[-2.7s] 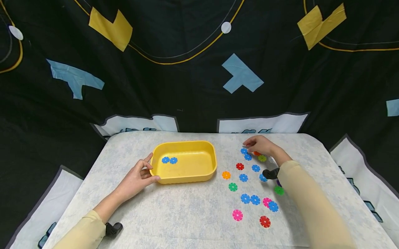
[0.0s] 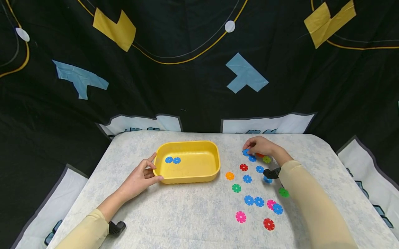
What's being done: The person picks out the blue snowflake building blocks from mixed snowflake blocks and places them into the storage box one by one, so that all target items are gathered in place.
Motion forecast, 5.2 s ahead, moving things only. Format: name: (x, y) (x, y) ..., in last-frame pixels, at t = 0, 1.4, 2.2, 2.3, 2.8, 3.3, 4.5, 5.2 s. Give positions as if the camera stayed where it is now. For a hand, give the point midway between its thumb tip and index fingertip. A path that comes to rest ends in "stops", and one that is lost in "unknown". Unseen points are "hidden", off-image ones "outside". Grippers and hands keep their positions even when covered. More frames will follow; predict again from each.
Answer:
blue snowflake block: (246, 152) (238, 142) (217, 140) (215, 141) (200, 143) (190, 146) (183, 156) (184, 161)
right hand: (240, 150) (233, 140) (214, 138) (211, 139) (197, 142) (185, 145) (180, 154) (182, 159)

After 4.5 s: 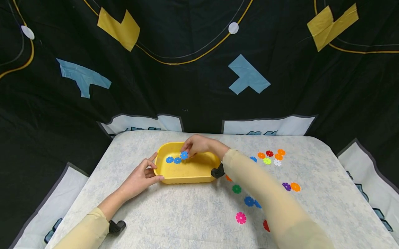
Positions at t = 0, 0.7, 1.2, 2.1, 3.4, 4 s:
right hand: (181, 154) (183, 159) (183, 159) (183, 157) (210, 138) (240, 149)

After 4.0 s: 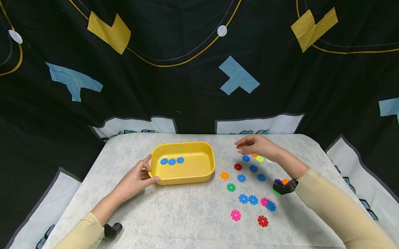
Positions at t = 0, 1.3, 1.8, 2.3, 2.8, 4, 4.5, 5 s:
right hand: (233, 147) (265, 164) (262, 169) (256, 174) (255, 176) stops

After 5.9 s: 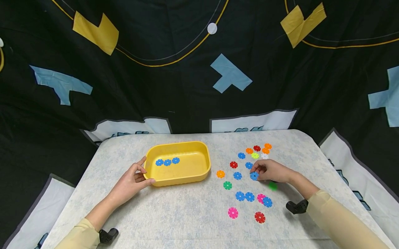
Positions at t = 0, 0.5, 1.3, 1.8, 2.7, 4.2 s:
blue snowflake block: (254, 176) (252, 172) (242, 158) (231, 152) (209, 146) (182, 149)
right hand: (249, 174) (247, 171) (238, 158) (226, 151) (205, 145) (178, 148)

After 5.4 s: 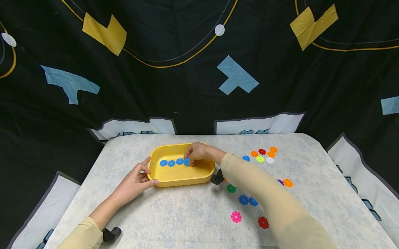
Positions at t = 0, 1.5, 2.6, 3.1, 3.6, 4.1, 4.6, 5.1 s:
right hand: (184, 161) (188, 154) (218, 137) (230, 141) (244, 150) (250, 155) (251, 161) (251, 163)

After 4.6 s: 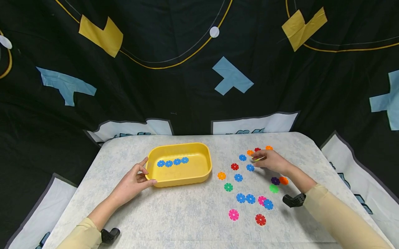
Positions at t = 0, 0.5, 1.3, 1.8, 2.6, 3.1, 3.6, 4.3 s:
right hand: (247, 159) (247, 162) (245, 165) stops

